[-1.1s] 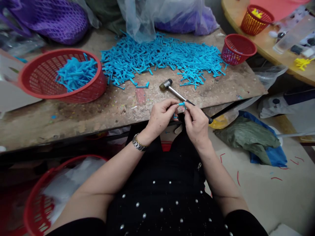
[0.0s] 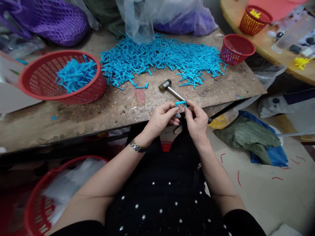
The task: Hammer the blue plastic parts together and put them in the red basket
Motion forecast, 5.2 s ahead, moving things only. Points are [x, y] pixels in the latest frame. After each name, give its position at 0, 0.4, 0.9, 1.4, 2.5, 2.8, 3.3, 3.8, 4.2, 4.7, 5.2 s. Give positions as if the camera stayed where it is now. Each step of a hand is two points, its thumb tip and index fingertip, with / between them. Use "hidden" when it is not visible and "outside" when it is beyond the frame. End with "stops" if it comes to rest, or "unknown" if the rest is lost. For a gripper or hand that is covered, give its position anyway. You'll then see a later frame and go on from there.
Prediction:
blue plastic part assembly: [180, 103] [177, 101] [163, 90] [162, 89] [163, 91] [164, 91] [158, 88] [79, 48] hidden hidden hidden
blue plastic part: [142, 87] [142, 87] [142, 87] [142, 87] [142, 87] [142, 87] [142, 87] [142, 87] [146, 87] [150, 87] [160, 99]
left hand: [179, 108]/[179, 110] [177, 108]/[175, 111] [158, 93]/[158, 98] [157, 90]/[158, 95] [158, 91]/[158, 94] [159, 91]/[159, 94] [152, 88]/[153, 92] [74, 55]/[70, 48] [144, 83]/[143, 82] [148, 88]/[149, 91] [161, 97]/[160, 102]
right hand: [187, 109]/[184, 102] [183, 108]/[182, 102] [186, 104]/[184, 102] [190, 102]/[185, 96] [189, 106]/[185, 95] [189, 104]/[185, 92] [189, 101]/[186, 94] [183, 102]/[180, 97] [183, 103]/[181, 99] [184, 104]/[182, 100] [181, 101]/[178, 95]

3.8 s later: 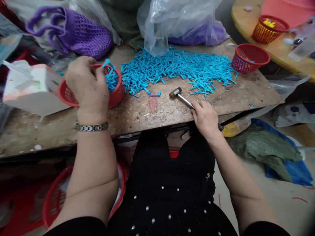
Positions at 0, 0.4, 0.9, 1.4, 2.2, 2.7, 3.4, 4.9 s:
blue plastic part: [155, 95] [159, 95] [163, 95] [172, 107] [172, 110] [172, 110] [172, 109] [176, 98]
left hand: [102, 69]/[100, 63] [157, 91]/[157, 90] [161, 96]/[161, 98] [173, 105]/[172, 110] [146, 91]/[149, 91] [134, 80]/[140, 82] [84, 59]/[87, 56] [179, 99]/[174, 101]
right hand: [193, 110]/[191, 105] [193, 111]/[191, 106] [195, 111]/[192, 107] [192, 109]/[189, 103] [175, 110]/[173, 111] [175, 111]/[173, 113] [176, 111]/[174, 113] [204, 93]/[200, 93]

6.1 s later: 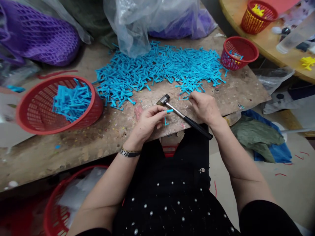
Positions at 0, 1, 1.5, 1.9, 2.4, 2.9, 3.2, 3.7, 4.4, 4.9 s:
blue plastic part: [168, 112] [178, 122] [170, 113] [171, 113] [172, 113] [172, 113] [171, 114] [173, 115] [170, 114] [165, 112]
blue plastic part: [185, 98] [177, 108] [180, 109] [177, 110] [177, 110] [177, 111] [176, 112] [175, 114] [174, 112] [170, 115]
left hand: [171, 113]/[168, 113] [180, 124]/[179, 125] [171, 113]/[169, 114] [173, 114]/[171, 115] [173, 114]/[172, 115] [174, 115]/[172, 114] [174, 115]/[173, 114] [174, 116]/[174, 118] [174, 117]/[172, 114] [166, 116]/[164, 119]
right hand: [191, 99]/[188, 102] [174, 111]/[177, 114] [182, 112]/[178, 112] [179, 113]/[174, 113] [179, 114]/[174, 114] [179, 114]/[175, 115] [179, 116]/[174, 116] [177, 117]/[173, 118] [179, 116]/[174, 116] [179, 114]/[176, 114]

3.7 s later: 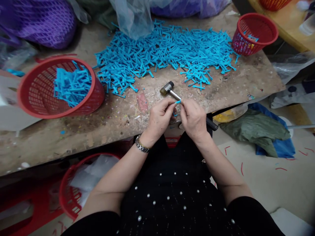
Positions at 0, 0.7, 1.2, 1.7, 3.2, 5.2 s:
small mallet with black handle: [179, 99] [179, 99] [182, 101] [183, 101] [182, 94] [185, 103]
blue plastic part: [177, 103] [174, 102] [169, 100] [157, 93] [162, 94] [58, 70]
blue plastic part: [179, 102] [178, 100] [174, 103] [158, 92] [164, 90] [61, 70]
left hand: [178, 104]/[178, 106] [178, 105]/[176, 102] [169, 104]/[167, 107] [155, 97]/[156, 103] [157, 94]/[159, 99] [63, 78]/[47, 61]
right hand: [182, 105]/[177, 106] [183, 104]/[178, 104] [183, 102]/[180, 102] [186, 103]/[184, 103] [185, 102]/[177, 92] [197, 90]/[194, 89]

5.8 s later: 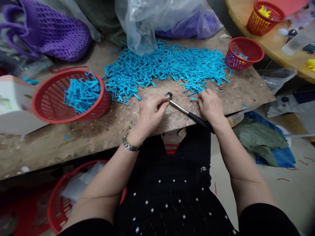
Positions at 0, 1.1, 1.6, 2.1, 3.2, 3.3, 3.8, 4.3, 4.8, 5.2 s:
blue plastic part: [194, 99] [185, 104] [188, 111] [187, 106] [185, 103] [184, 101] [182, 99] [184, 100] [182, 103] [181, 104]
blue plastic part: hidden hidden hidden hidden [160, 82] [164, 85] [177, 102] [179, 105] stops
left hand: [167, 103]/[170, 103] [180, 101]/[180, 105] [184, 103]/[185, 107] [154, 84]/[158, 85] [155, 85]/[157, 85] [158, 89]/[161, 89] [173, 104]/[175, 103] [181, 105]/[180, 106] stops
right hand: [200, 98]/[198, 99] [190, 103]/[186, 102] [186, 107]/[184, 108] [189, 106]/[187, 107] [187, 106]/[184, 107] [186, 105]/[183, 104] [182, 104]/[180, 105] [184, 105]/[182, 106] [186, 108]/[180, 104] [185, 110]/[179, 105]

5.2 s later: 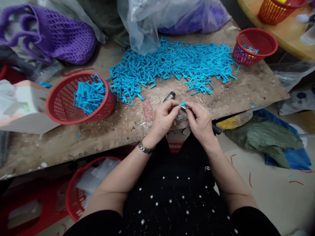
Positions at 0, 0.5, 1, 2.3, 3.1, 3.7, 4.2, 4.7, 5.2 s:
small mallet with black handle: [185, 110] [185, 110] [185, 110] [186, 111] [190, 103] [185, 106] [187, 97] [186, 100] [185, 104]
blue plastic part: [184, 104] [185, 105] [185, 106] [174, 100] [164, 95] [167, 99] [168, 98] [168, 97] [162, 95]
blue plastic part: [181, 105] [181, 106] [183, 107] [171, 100] [163, 100] [167, 102] [167, 101] [167, 101] [160, 99]
left hand: [183, 105]/[181, 108] [183, 107]/[181, 110] [182, 108]/[181, 112] [171, 105]/[170, 111] [160, 99]/[160, 107] [163, 99]/[164, 106] [163, 100]/[163, 107] [163, 100]/[164, 106] [157, 98]/[158, 104]
right hand: [188, 110]/[181, 105] [189, 110]/[182, 105] [189, 112]/[181, 107] [186, 111]/[185, 110] [194, 109]/[189, 105] [187, 112]/[182, 103] [189, 109]/[183, 95] [189, 109]/[183, 95] [189, 109]/[184, 100]

